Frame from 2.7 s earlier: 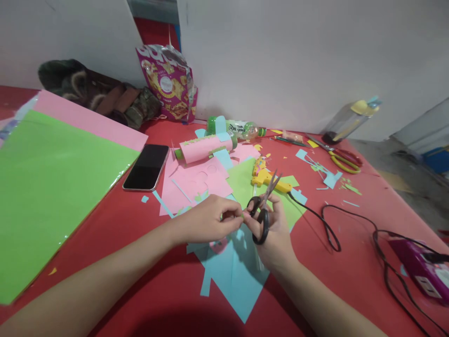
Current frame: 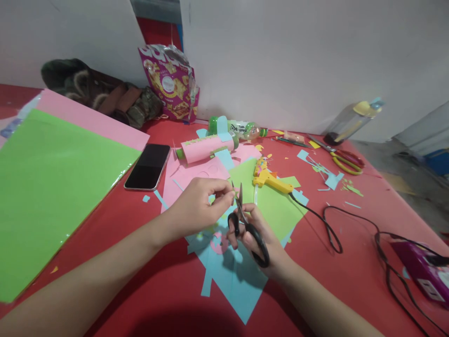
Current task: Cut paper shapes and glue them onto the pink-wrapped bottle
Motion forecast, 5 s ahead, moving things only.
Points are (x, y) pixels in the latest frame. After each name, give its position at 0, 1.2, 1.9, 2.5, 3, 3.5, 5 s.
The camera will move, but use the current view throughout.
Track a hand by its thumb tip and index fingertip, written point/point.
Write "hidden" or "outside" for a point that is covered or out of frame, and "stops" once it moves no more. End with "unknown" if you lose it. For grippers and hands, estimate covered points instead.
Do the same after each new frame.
black-handled scissors: (241, 221) (240, 222) (240, 222) (240, 223) (240, 223) (239, 223) (256, 208)
left hand: (232, 194)/(228, 207) (232, 196)/(226, 209) (230, 197)/(222, 211) (232, 197)/(224, 211) (231, 198)/(224, 212) (230, 198)/(224, 212) (235, 203)/(227, 217)
right hand: (246, 234)/(240, 216) (245, 238)/(240, 220) (243, 237)/(238, 221) (243, 236)/(238, 220) (243, 236)/(237, 221) (242, 236)/(239, 220) (244, 219)/(255, 203)

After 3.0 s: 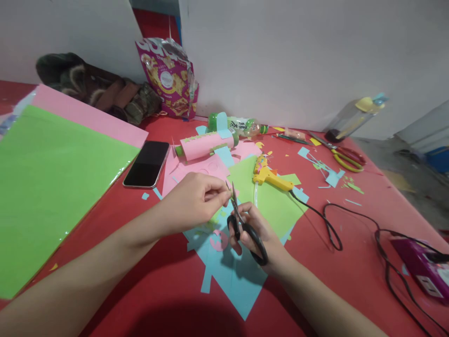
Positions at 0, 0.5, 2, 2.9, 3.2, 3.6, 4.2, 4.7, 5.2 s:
black-handled scissors: (239, 220) (239, 220) (256, 205) (265, 206) (266, 206) (266, 205) (240, 218) stops
tiny green paper piece: (232, 193) (231, 193) (236, 199) (244, 213) (244, 214) (246, 211) (230, 186) (233, 194) (234, 195)
left hand: (230, 195)/(224, 209) (230, 195)/(224, 209) (234, 200)/(226, 214) (240, 216)/(232, 229) (239, 216)/(234, 229) (245, 213)/(234, 227) (230, 185)/(223, 199) (233, 194)/(222, 207) (234, 196)/(221, 210)
right hand: (242, 234)/(237, 218) (242, 233)/(238, 217) (243, 216)/(255, 200) (245, 213)/(263, 199) (247, 212)/(264, 199) (246, 213)/(264, 198) (243, 232)/(239, 213) (245, 238)/(238, 214) (245, 240)/(237, 214)

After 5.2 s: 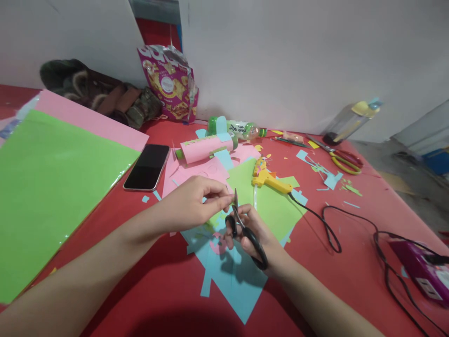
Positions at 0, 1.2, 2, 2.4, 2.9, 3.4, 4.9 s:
left hand: (233, 199)/(221, 212) (235, 200)/(226, 216) (238, 198)/(231, 216) (240, 197)/(236, 216) (240, 197)/(237, 216) (240, 199)/(236, 219) (241, 200)/(238, 222)
right hand: (244, 242)/(237, 217) (249, 238)/(238, 219) (252, 236)/(239, 219) (249, 233)/(241, 219) stops

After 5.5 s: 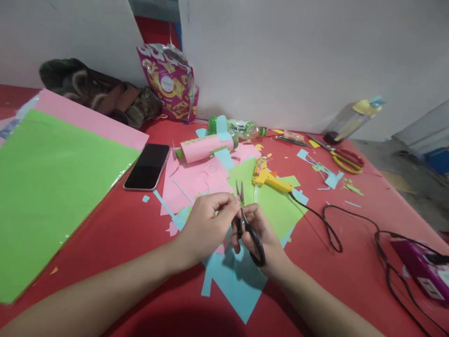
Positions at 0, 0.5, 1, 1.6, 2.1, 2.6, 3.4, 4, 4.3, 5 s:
black-handled scissors: (243, 220) (255, 210) (255, 210) (253, 212) (263, 206) stops
tiny green paper piece: (240, 202) (242, 210) (239, 224) (234, 228) (243, 216) stops
left hand: (241, 200)/(238, 222) (243, 205)/(236, 225) (236, 226)/(224, 241) (228, 227)/(223, 241) (240, 219)/(240, 227) (244, 212)/(236, 224) stops
right hand: (245, 235)/(242, 218) (256, 219)/(249, 207) (236, 228)/(252, 206) (235, 229)/(250, 207) (245, 212)/(262, 201) stops

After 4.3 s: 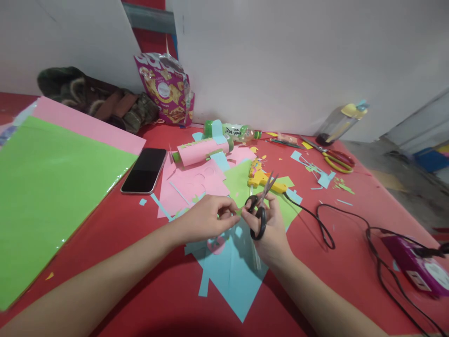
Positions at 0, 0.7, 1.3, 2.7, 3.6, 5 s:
black-handled scissors: (259, 203) (259, 204) (237, 215) (233, 219) (232, 225) (231, 225)
tiny green paper piece: (239, 213) (240, 212) (226, 190) (226, 200) (221, 202) (219, 203)
left hand: (239, 216)/(235, 222) (238, 213)/(232, 223) (225, 192)/(220, 202) (226, 201)/(217, 210) (220, 204)/(209, 212) (219, 205)/(211, 215)
right hand: (241, 210)/(257, 198) (242, 211)/(257, 199) (232, 224)/(236, 211) (235, 236)/(233, 218) (230, 237)/(231, 222) (232, 240)/(230, 223)

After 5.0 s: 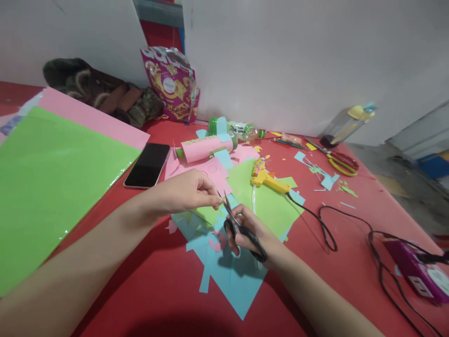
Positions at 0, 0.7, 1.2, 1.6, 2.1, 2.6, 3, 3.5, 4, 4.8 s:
black-handled scissors: (235, 223) (235, 224) (235, 223) (236, 223) (238, 220) (239, 217) stops
tiny green paper piece: (223, 200) (226, 204) (225, 204) (224, 204) (229, 201) (232, 199) (235, 199) stops
left hand: (223, 202)/(215, 212) (224, 206)/(219, 217) (224, 206)/(219, 217) (224, 206)/(219, 217) (230, 203)/(225, 213) (234, 201)/(229, 210) (236, 200)/(233, 210) (236, 200)/(234, 210) (239, 198)/(233, 211) (239, 197)/(238, 208)
right hand: (236, 238)/(233, 221) (240, 240)/(234, 225) (239, 240)/(234, 224) (239, 239)/(235, 225) (242, 234)/(237, 221) (242, 230)/(239, 218) (245, 228)/(239, 215) (245, 228)/(239, 216) (244, 226)/(240, 215) (242, 225)/(242, 215)

